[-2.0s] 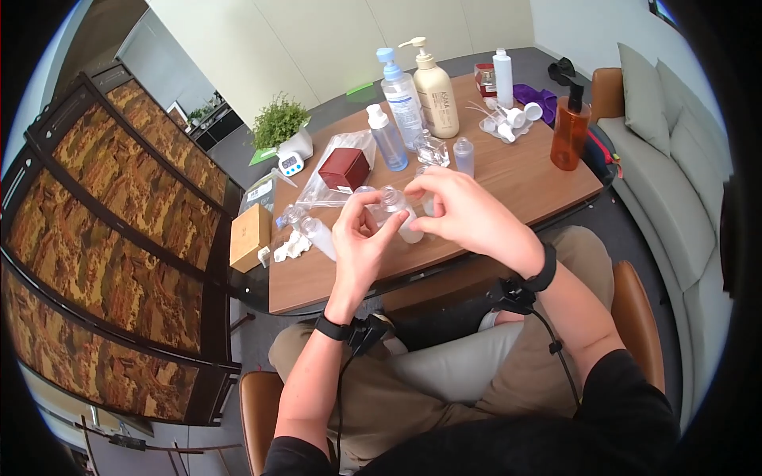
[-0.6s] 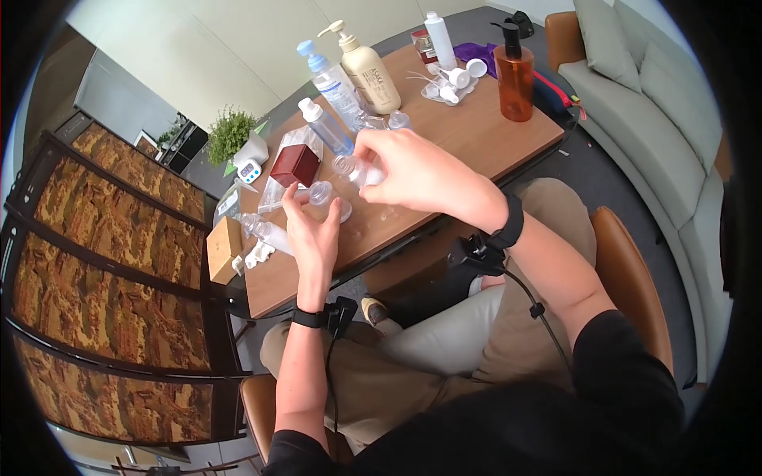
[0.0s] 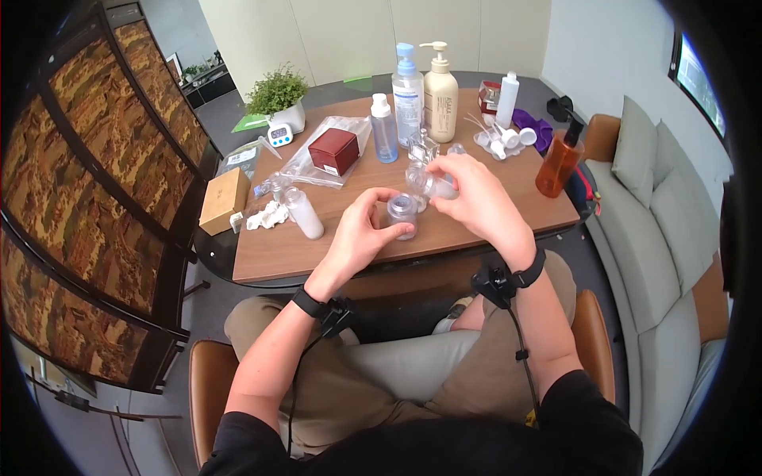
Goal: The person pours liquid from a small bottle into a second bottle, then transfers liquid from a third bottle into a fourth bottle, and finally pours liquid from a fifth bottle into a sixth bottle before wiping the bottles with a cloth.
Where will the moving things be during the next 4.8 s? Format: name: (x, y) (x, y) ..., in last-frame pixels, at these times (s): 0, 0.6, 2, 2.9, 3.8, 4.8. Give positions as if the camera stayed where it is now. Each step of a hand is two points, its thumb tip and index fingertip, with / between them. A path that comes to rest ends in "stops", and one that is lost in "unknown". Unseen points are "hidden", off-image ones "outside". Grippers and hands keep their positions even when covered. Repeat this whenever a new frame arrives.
wide translucent bottle with blue label: (402, 217) (376, 220) (372, 223) stops
right hand: (436, 200)/(433, 174) (445, 200)/(435, 178) (447, 197)/(428, 176) (447, 195)/(426, 176) (444, 192)/(422, 173) (431, 189)/(409, 173)

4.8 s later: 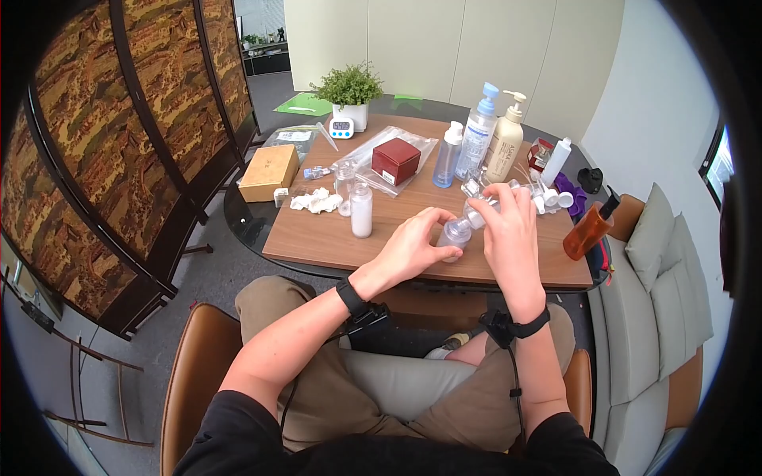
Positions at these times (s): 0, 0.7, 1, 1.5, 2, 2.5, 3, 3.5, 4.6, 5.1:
clear slim plastic bottle: (481, 217) (475, 215) (473, 213) (473, 217) (474, 217) (478, 216) (476, 214) (484, 204) (490, 200) (491, 193)
right hand: (489, 223)/(476, 203) (485, 226)/(466, 202) (484, 226)/(464, 203) (484, 225)/(461, 203) (486, 225)/(463, 203) (489, 226)/(465, 202) (492, 223)/(460, 192) (503, 224)/(470, 187) (480, 207)/(479, 206) (476, 206)/(478, 199)

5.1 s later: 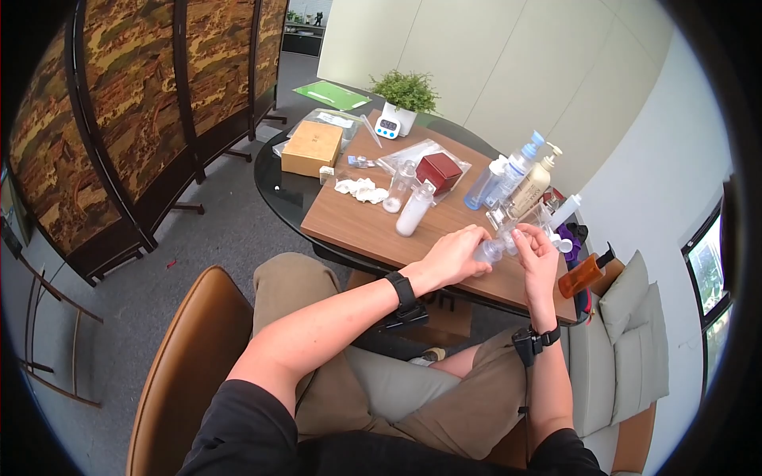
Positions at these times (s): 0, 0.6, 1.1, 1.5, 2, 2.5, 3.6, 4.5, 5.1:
clear slim plastic bottle: (527, 225) (523, 226) (523, 226) (526, 225) (529, 230) (530, 237) (523, 259) (525, 260) (547, 262)
right hand: (514, 232)/(515, 227) (507, 238)/(510, 229) (508, 238)/(511, 229) (513, 236)/(512, 227) (516, 242)/(514, 226) (517, 251)/(515, 228) (541, 250)/(512, 239) (527, 279)/(529, 249) (537, 270)/(551, 271)

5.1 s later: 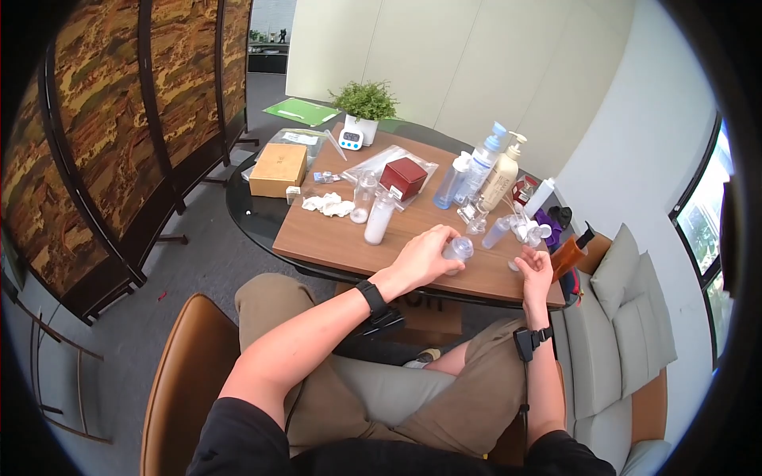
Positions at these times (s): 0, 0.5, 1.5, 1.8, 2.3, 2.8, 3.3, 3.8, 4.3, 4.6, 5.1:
wide translucent bottle with blue label: (457, 250) (457, 251) (463, 258) (472, 263) (493, 253) (491, 213) (491, 213) (482, 203) (469, 214) stops
small clear plastic bottle: (474, 227) (474, 227) (474, 227) (474, 227) (474, 227) (444, 235) (446, 229) (442, 225) stops
left hand: (460, 266)/(455, 239) (461, 267)/(454, 239) (452, 270)/(456, 240) (451, 256)/(457, 233) (473, 239)/(465, 215) (444, 240)/(433, 219) (446, 241)/(437, 220) (442, 240)/(433, 220) stops
right hand: (516, 260)/(530, 259) (522, 263)/(534, 261) (460, 268)/(473, 248) (465, 272)/(479, 254) (487, 259)/(499, 243) (486, 221)/(499, 201) (482, 224)/(495, 199) (477, 217)/(482, 190) (467, 230)/(469, 199) stops

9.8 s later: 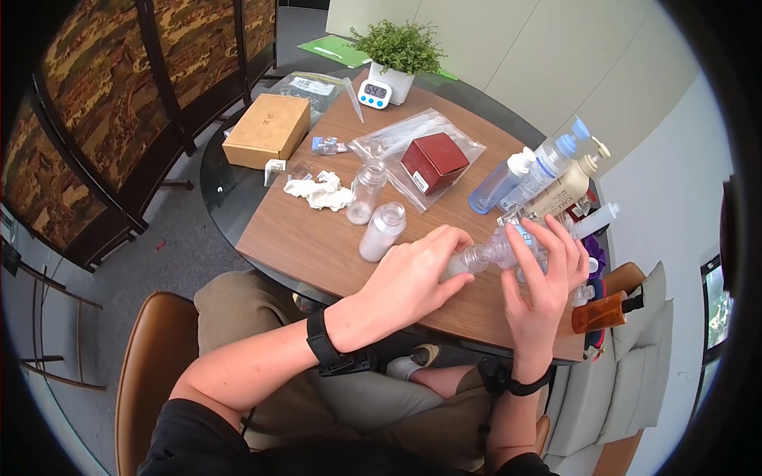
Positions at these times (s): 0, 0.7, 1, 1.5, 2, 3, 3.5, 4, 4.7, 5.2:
wide translucent bottle with blue label: (514, 244) (513, 243) (512, 242) (511, 241) (511, 240) (513, 239) (509, 241) (507, 239) (483, 240) (483, 240)
right hand: (516, 268)/(508, 229) (512, 263)/(497, 233) (515, 264)/(497, 231) (511, 263)/(489, 233) (513, 262)/(491, 235) (514, 265)/(501, 228) (505, 263)/(518, 219) (494, 251)/(522, 220) (507, 264)/(526, 234) (539, 268)/(574, 242)

